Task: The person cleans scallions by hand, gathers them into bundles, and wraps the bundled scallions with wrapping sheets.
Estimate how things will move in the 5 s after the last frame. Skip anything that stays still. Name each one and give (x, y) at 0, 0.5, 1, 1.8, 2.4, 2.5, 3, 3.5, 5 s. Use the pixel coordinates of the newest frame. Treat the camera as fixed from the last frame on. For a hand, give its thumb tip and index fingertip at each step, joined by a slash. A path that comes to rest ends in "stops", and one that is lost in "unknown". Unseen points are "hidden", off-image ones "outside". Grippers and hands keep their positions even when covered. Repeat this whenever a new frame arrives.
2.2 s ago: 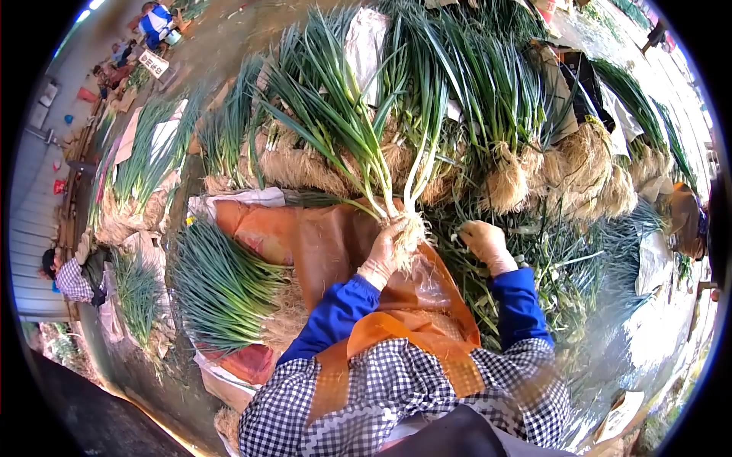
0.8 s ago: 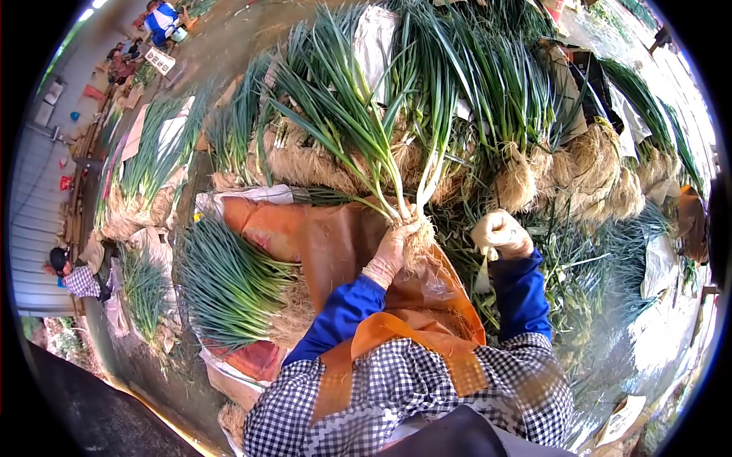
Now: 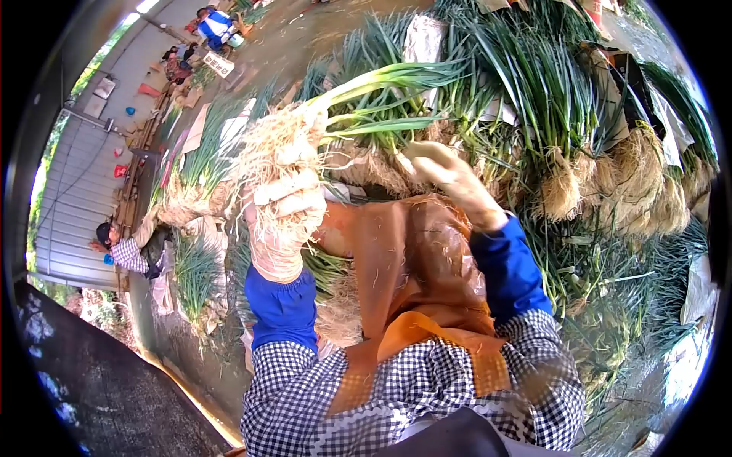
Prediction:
bunch of scallions: (349, 101) (192, 168) (232, 283) hidden hidden hidden hidden hidden hidden
bunch of scallions: hidden hidden hidden hidden (529, 142) (523, 148) (517, 153) (514, 155) (528, 151)
left hand: (268, 150)/(309, 122) (111, 202)/(114, 193) (260, 290)/(262, 280) (314, 321)/(307, 321) (499, 208)/(497, 195) (516, 218)/(519, 211) (508, 217)/(512, 218) (506, 221)/(506, 214) (513, 222)/(516, 210)
right hand: (417, 166)/(412, 151) (395, 197)/(393, 210) (489, 204)/(482, 214) (521, 151)/(526, 157) (529, 167)/(526, 173) (523, 181)/(521, 185) (583, 253)/(596, 245) (547, 272)/(549, 268) (524, 257)/(529, 266)

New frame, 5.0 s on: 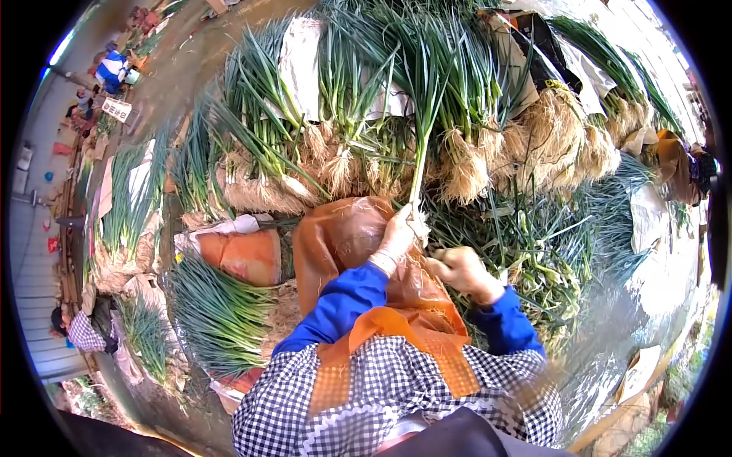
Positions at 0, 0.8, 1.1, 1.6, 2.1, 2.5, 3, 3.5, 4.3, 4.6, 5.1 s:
bunch of scallions: (422, 143) (397, 134) (423, 135) (388, 128) (413, 154) (423, 159) (403, 151) (385, 150) (333, 146) (365, 164) (386, 163)
left hand: (420, 219)/(421, 205) (385, 198)/(400, 202) (399, 213)/(416, 214) (400, 203)/(409, 199) (422, 228)/(424, 228) (426, 233)/(434, 234) (419, 217)/(424, 214) (398, 229)/(403, 223) (401, 191)/(405, 189) (427, 220)/(429, 218) (420, 224)/(426, 219)
right hand: (435, 258)/(443, 264) (466, 241)/(476, 250) (432, 189)/(427, 191) (465, 130)/(475, 132) (444, 220)/(444, 229) (446, 184)/(426, 191) (470, 226)/(465, 233) (402, 221)/(415, 227) (452, 150)/(455, 155) (431, 193)/(432, 198) (422, 210)/(436, 224)

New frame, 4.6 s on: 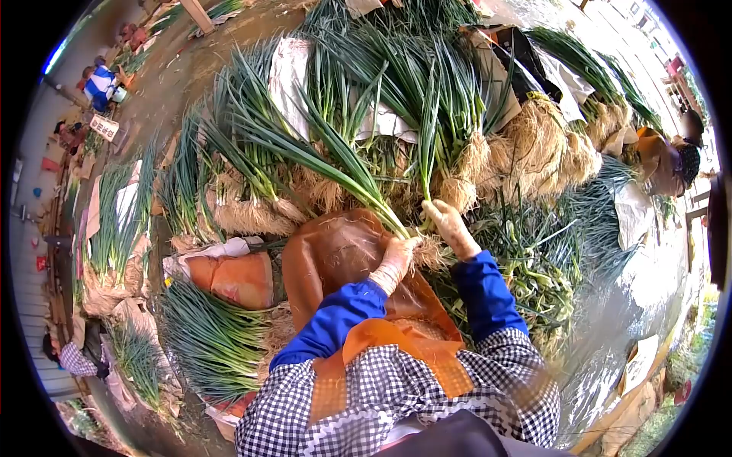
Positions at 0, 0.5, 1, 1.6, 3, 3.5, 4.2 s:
bunch of scallions: (357, 183) (377, 181) (365, 173) (351, 196) (372, 191) (365, 185) (352, 183)
left hand: (420, 236)/(422, 233) (412, 240)/(418, 235) (395, 216)/(402, 223) (413, 231)/(420, 226) (414, 240)/(417, 235) (400, 234)/(409, 230) (394, 223)/(405, 219)
right hand: (423, 209)/(423, 214) (416, 226)/(430, 238) (472, 279)/(481, 276) (405, 201)/(417, 201) (449, 238)/(449, 225) (467, 249)/(474, 258) (426, 177)/(431, 182)

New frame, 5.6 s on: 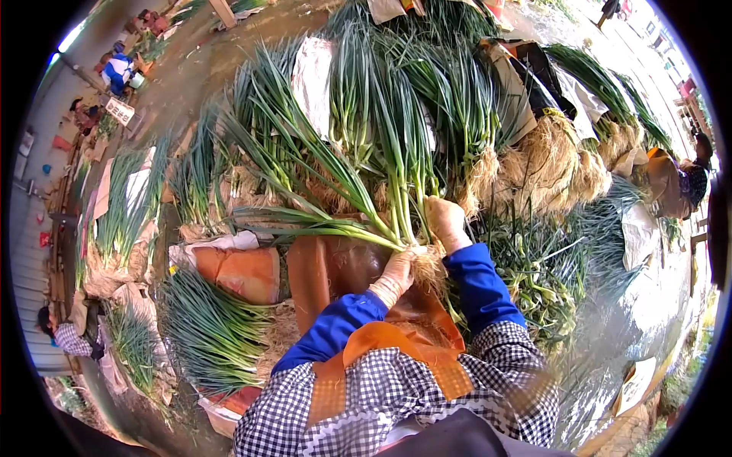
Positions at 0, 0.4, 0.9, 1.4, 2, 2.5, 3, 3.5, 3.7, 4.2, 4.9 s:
bunch of scallions: (375, 192) (385, 191) (387, 192) (392, 195) (387, 187) (384, 185) (376, 186) (374, 189) (379, 187) (373, 188) (373, 186)
left hand: (419, 246)/(423, 243) (416, 242)/(423, 233) (406, 242)/(415, 237) (422, 254)/(432, 251) (411, 232)/(419, 231) (402, 221)/(413, 222) (401, 239)/(414, 234) (393, 236)/(406, 227) (406, 241)/(416, 231) (407, 236)/(417, 234) (401, 232)/(409, 223)
right hand: (425, 207)/(428, 211) (442, 205)/(440, 212) (432, 236)/(438, 237) (439, 228)/(439, 232) (406, 316)/(400, 315) (452, 235)/(459, 219) (411, 187)/(399, 191) (467, 271)/(474, 273) (437, 203)/(438, 187) (420, 203)/(420, 211) (447, 256)/(446, 249)

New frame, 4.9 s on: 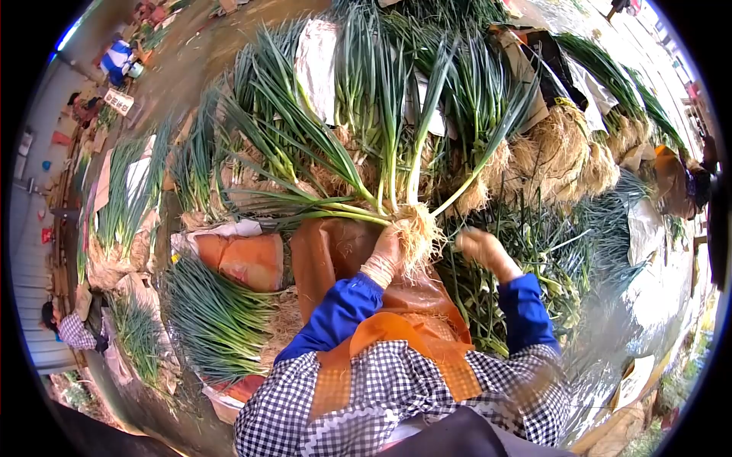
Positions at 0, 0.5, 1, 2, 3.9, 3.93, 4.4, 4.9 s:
bunch of scallions: (381, 171) (384, 170) (383, 178) (389, 188) (341, 199) (318, 200) (98, 284) (179, 346)
left hand: (410, 220)/(417, 211) (417, 218)/(424, 213) (424, 229)/(427, 228) (425, 245)/(433, 237) (294, 243)/(310, 229) (264, 246)/(281, 229) (53, 340)/(47, 306) (224, 337)/(220, 324)
right hand: (456, 246)/(455, 238) (434, 221)/(433, 208) (427, 204)/(427, 203) (440, 204)/(450, 194) (454, 272)/(453, 267) (460, 266)/(461, 263) (422, 233)/(425, 228) (470, 243)/(474, 245)

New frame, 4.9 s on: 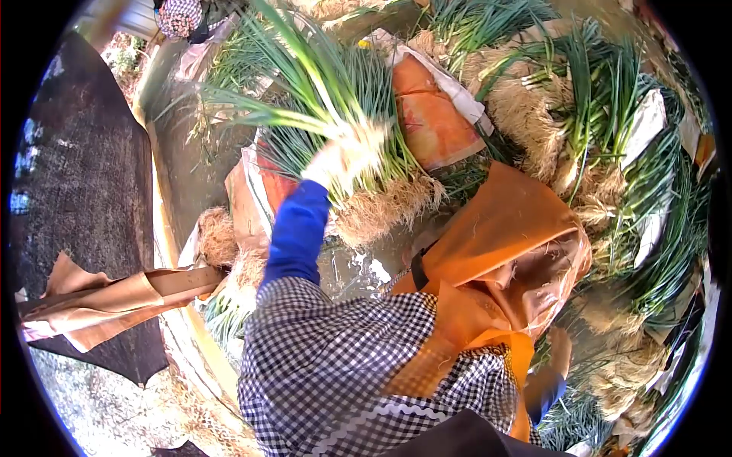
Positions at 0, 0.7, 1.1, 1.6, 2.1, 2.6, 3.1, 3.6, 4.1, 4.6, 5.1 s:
left hand: (370, 150)/(378, 137) (339, 207)/(339, 203) (381, 223)/(374, 209) (386, 277)/(385, 275) (387, 233)/(387, 231) (394, 232)/(388, 226) (387, 294)/(387, 286) (417, 246)/(414, 249) (405, 235)/(398, 233) (369, 297)/(366, 290) (354, 229)/(352, 228)
right hand: (557, 329)/(553, 332) (599, 327)/(595, 326) (421, 174)/(386, 167) (400, 193)/(376, 197) (393, 199)/(374, 200) (400, 195)/(374, 199) (404, 191)/(376, 197) (403, 192)/(375, 197) (398, 193)/(372, 197) (400, 195)/(374, 195) (382, 202)/(360, 205)

